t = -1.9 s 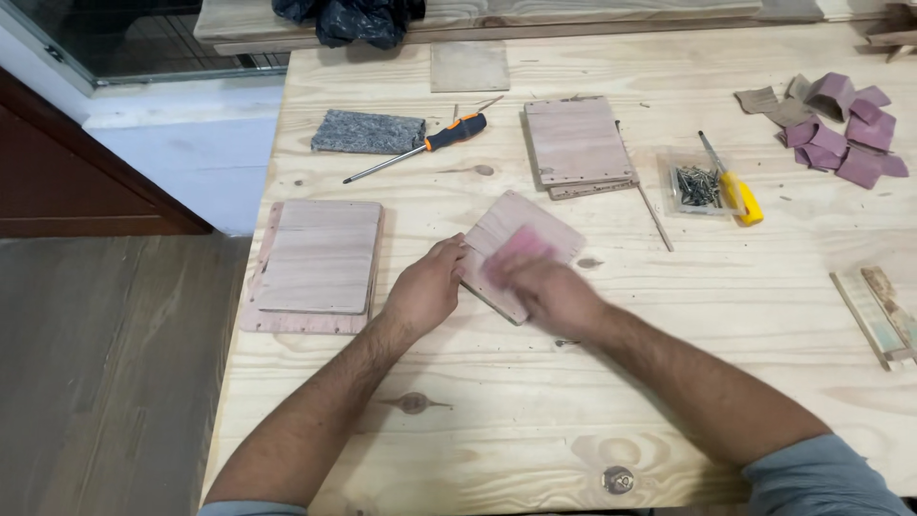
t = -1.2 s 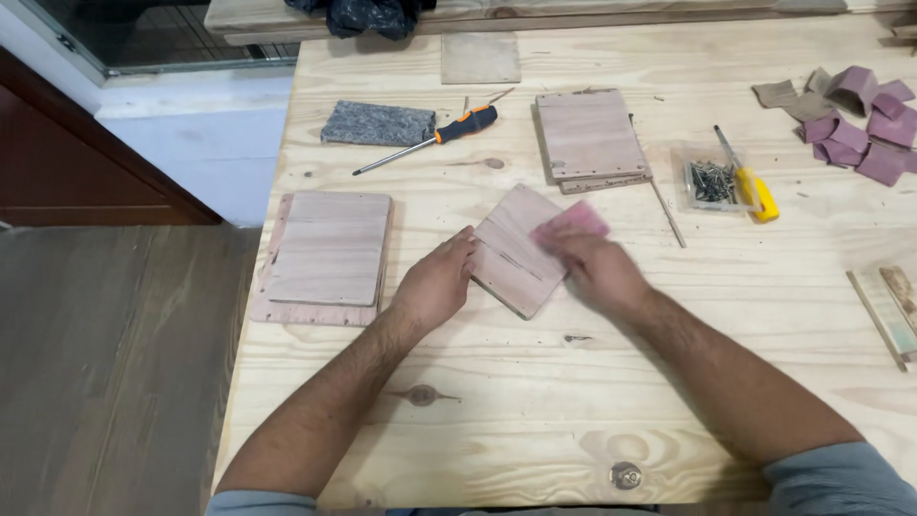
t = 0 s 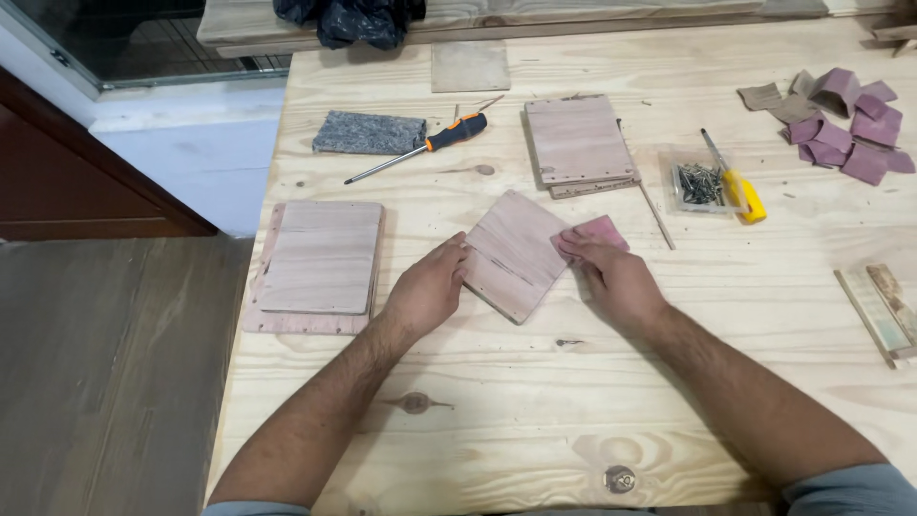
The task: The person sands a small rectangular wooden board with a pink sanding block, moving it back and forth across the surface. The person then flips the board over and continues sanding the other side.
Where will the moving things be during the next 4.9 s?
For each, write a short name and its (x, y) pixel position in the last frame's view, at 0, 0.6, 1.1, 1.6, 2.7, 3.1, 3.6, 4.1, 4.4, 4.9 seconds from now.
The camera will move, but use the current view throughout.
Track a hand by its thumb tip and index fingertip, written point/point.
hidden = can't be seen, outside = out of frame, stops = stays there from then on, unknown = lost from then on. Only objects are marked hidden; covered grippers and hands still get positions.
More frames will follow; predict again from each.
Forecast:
pink sandpaper piece: (590, 244) (563, 225) (503, 250) (510, 244) (569, 245) (565, 250) (579, 243) (529, 271) (527, 275) (543, 232)
left hand: (463, 271)/(465, 256) (461, 271)/(464, 255) (460, 268)/(464, 252) (459, 266)/(465, 254) (459, 262)/(464, 251) (457, 264)/(463, 255) (457, 265)/(462, 255) (467, 265)/(459, 253) (481, 262)/(464, 249) (462, 261)/(464, 248)
right hand: (581, 265)/(557, 244) (553, 248)/(532, 231) (496, 275)/(472, 272) (501, 274)/(484, 277) (561, 274)/(543, 271) (546, 298)/(526, 292) (567, 276)/(546, 261) (529, 302)/(502, 295) (526, 309)/(502, 298) (533, 264)/(511, 250)

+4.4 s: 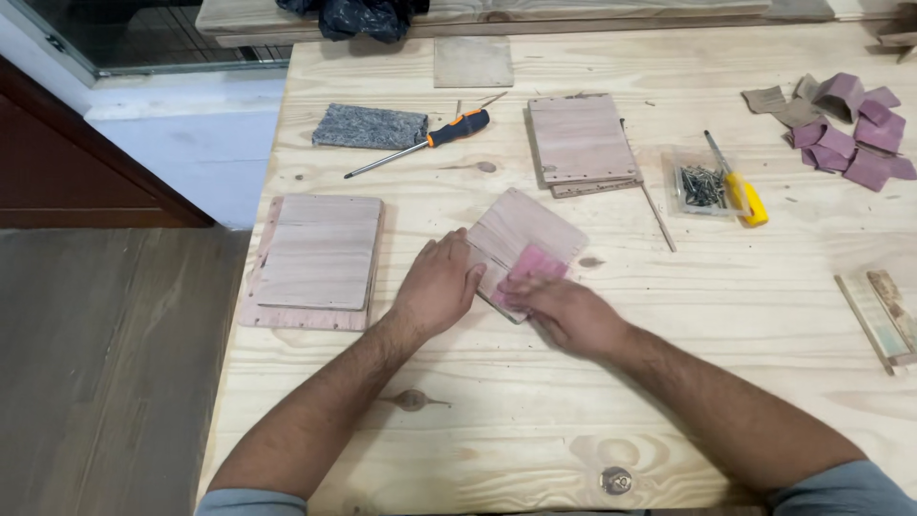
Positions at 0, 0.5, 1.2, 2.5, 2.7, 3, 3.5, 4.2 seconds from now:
pink sandpaper piece: (529, 277) (546, 233) (513, 233) (569, 248) (535, 284) (544, 257) (497, 254) (521, 210)
left hand: (483, 263)/(466, 249) (464, 261)/(465, 247) (463, 259)/(464, 252) (462, 266)/(461, 240) (502, 296)/(464, 249) (521, 323)/(465, 254) (519, 337)/(462, 272) (520, 336)/(449, 243)
right hand: (527, 310)/(503, 299) (534, 266)/(513, 251) (513, 260)/(483, 253) (559, 275)/(538, 267) (527, 319)/(509, 314) (539, 290)/(518, 283) (490, 287)/(471, 282) (517, 228)/(498, 216)

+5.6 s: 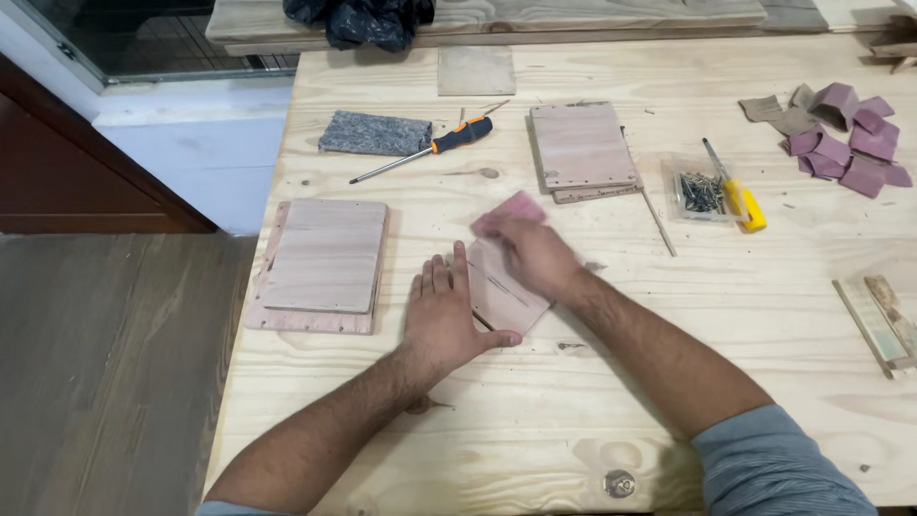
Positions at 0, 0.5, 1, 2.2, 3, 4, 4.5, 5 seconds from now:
small rectangular wooden board: (516, 274) (514, 272) (516, 271) (517, 271) (517, 274) (523, 281) (494, 275) (491, 271)
pink sandpaper piece: (509, 219) (489, 250) (531, 263) (576, 250) (527, 221) (570, 245) (550, 269) (514, 301)
left hand: (525, 335)/(458, 247) (522, 336)/(457, 249) (522, 337)/(458, 250) (525, 335)/(472, 250) (524, 336)/(469, 251) (510, 348)/(480, 254) (423, 262)/(433, 242) (459, 287)/(446, 244)
right hand: (502, 239)/(480, 232) (480, 283)/(464, 282) (523, 297)/(504, 293) (571, 279)/(552, 263) (519, 247)/(502, 239) (566, 264)/(550, 249) (545, 290)/(528, 280) (519, 328)/(499, 319)

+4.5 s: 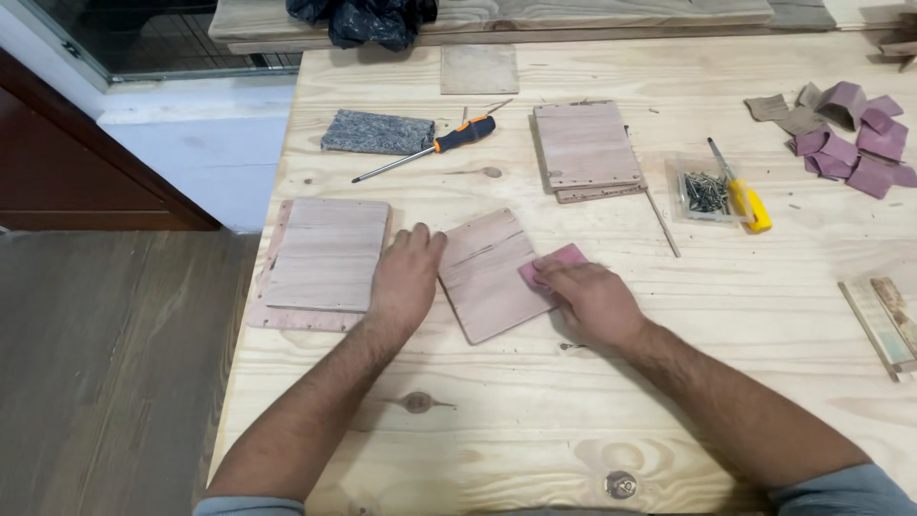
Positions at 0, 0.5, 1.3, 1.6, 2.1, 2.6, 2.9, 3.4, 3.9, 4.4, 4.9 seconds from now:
pink sandpaper piece: (553, 269) (517, 301) (533, 292) (541, 272) (545, 256) (517, 288) (522, 288) (503, 329) (511, 271) (511, 239) (479, 271)
left hand: (426, 261)/(437, 242) (462, 287)/(449, 244) (472, 296)/(467, 241) (460, 289)/(468, 246) (461, 294)/(463, 248) (457, 287)/(459, 239) (457, 294)/(458, 246) (460, 296)/(456, 254) (444, 284)/(452, 252) (441, 285)/(443, 264) (433, 284)/(434, 267)
right hand: (548, 291)/(531, 280) (522, 329)/(502, 320) (540, 325)/(514, 313) (525, 352)/(502, 346) (550, 280)/(531, 266) (529, 312)/(513, 308) (522, 321)/(504, 320) (515, 355)/(494, 354) (513, 298)/(499, 302) (511, 258)/(497, 250) (483, 294)/(469, 292)

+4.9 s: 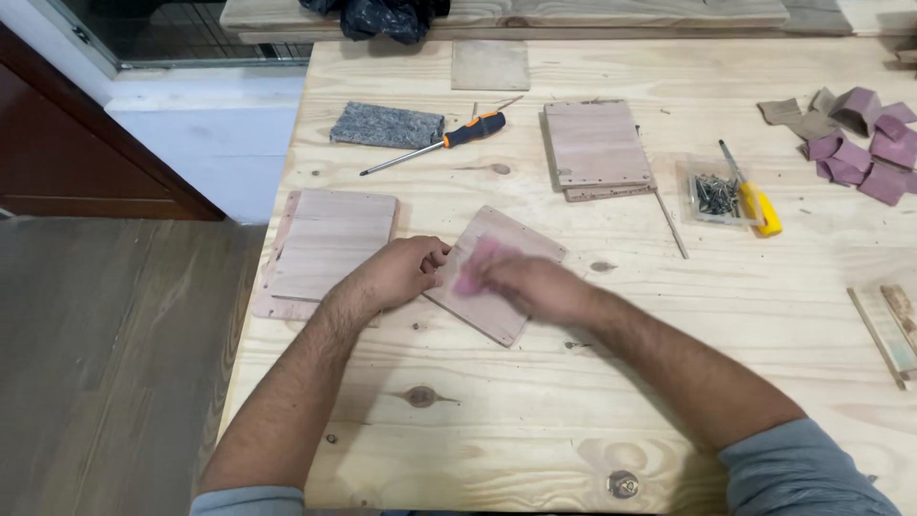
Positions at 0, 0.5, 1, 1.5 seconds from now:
pink sandpaper piece: (486, 267) (481, 275) (508, 274) (559, 253)
left hand: (439, 279)/(441, 261) (437, 279)/(438, 265) (438, 279)/(454, 246) (461, 283)/(459, 252)
right hand: (490, 290)/(475, 288) (483, 299)/(465, 297) (507, 299)/(494, 304) (567, 278)/(545, 261)

